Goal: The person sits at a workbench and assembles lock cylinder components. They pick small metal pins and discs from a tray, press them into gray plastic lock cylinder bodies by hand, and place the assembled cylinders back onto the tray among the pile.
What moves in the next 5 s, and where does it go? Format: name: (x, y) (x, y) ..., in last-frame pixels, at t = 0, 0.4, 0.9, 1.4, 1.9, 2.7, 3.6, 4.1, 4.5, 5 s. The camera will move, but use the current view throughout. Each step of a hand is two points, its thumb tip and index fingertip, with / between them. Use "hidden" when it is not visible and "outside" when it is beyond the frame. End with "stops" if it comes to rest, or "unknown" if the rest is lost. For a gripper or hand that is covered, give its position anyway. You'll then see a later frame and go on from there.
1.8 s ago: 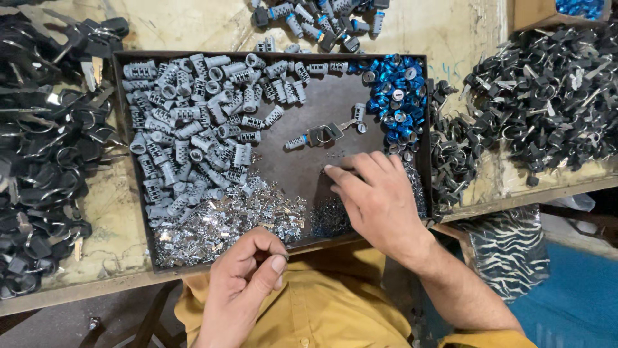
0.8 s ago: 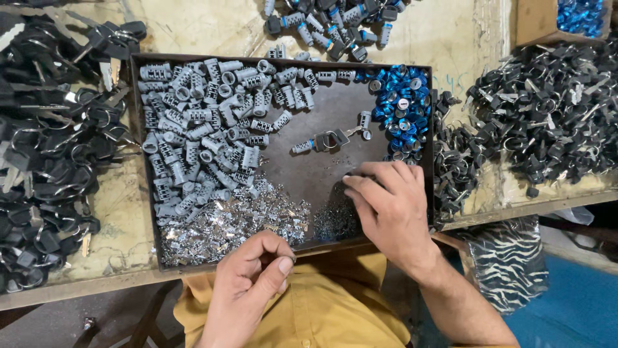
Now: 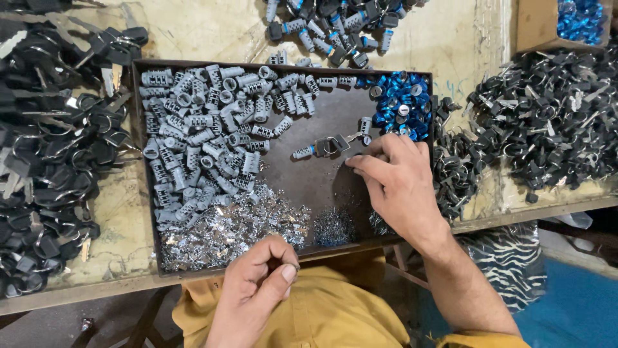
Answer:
gray plastic lock cylinder body: (258, 146) (258, 146) (258, 146) (258, 146) (258, 146) (258, 146) (258, 146) (283, 179) (305, 208) (325, 243)
small metal lock piece: (297, 268) (318, 270) (333, 256) (333, 255) (329, 253) hidden (349, 254) (312, 240) (301, 237) (318, 245)
left hand: (293, 269)/(290, 273) (315, 274)/(308, 274) (328, 258)/(325, 259) (329, 256)/(325, 258) (326, 255)/(323, 257) (325, 276)/(322, 275) (345, 255)/(343, 257) (307, 239)/(304, 247) (295, 236)/(292, 244) (313, 247)/(306, 254)
right hand: (363, 171)/(352, 164) (371, 176)/(376, 170) (341, 258)/(345, 251) (343, 257)/(344, 249) (360, 235)/(361, 218) (431, 205)/(427, 211) (352, 259)/(364, 252) (288, 171)/(279, 147) (318, 216)/(315, 197) (335, 244)/(325, 230)

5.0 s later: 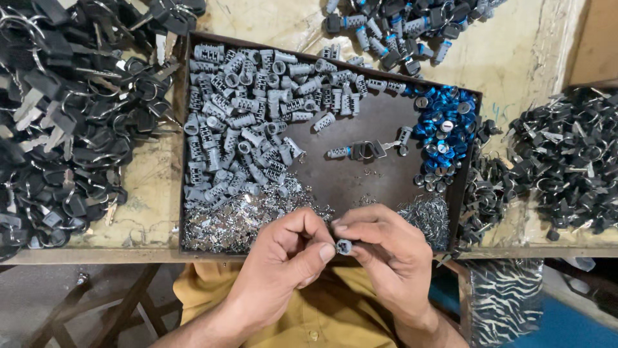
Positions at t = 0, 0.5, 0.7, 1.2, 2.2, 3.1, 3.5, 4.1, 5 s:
gray plastic lock cylinder body: (344, 247) (341, 260) (344, 258) (342, 257) hidden hidden (349, 258) (317, 218) (312, 137)
blue metal lock cap: hidden hidden hidden hidden hidden (355, 249) (355, 258) (408, 189) (399, 174)
left hand: (330, 248)/(321, 254) (334, 260)/(317, 258) (334, 258)/(321, 257) (336, 259)/(322, 255) (333, 277)/(344, 256) (344, 263)/(339, 255) (348, 266)/(336, 259) (315, 225)/(306, 218) (239, 233)/(213, 224)
right hand: (350, 248)/(345, 233) (348, 261)/(347, 244) (353, 255)/(347, 241) (349, 258)/(348, 243) (335, 263)/(356, 246) (355, 261)/(353, 238) (357, 265)/(353, 246) (410, 197)/(407, 174) (303, 222)/(300, 213)

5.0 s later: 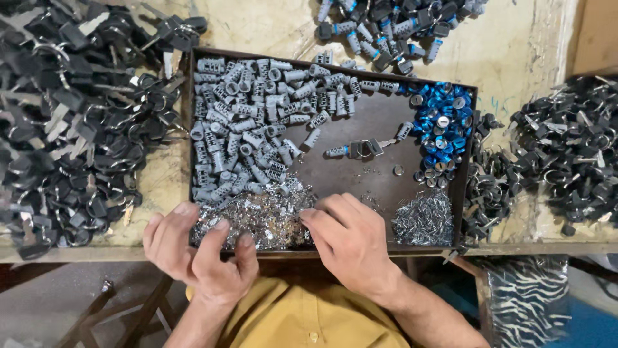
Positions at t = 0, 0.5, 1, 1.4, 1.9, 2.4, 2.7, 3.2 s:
small metal lock piece: hidden hidden (321, 212) (313, 238) (333, 283) (313, 260) (336, 256) (347, 261)
left hand: (245, 232)/(220, 223) (233, 224)/(218, 219) (249, 232)/(237, 226) (252, 242)/(235, 235) (329, 282)/(324, 281) (307, 260)/(304, 265) (330, 257)/(326, 259) (339, 260)/(336, 263)
right hand: (307, 221)/(304, 212) (318, 218)/(305, 208) (331, 216)/(323, 209) (322, 244)/(319, 236) (334, 289)/(343, 281) (356, 194)/(355, 186) (353, 250)/(356, 239) (355, 261)/(357, 253)

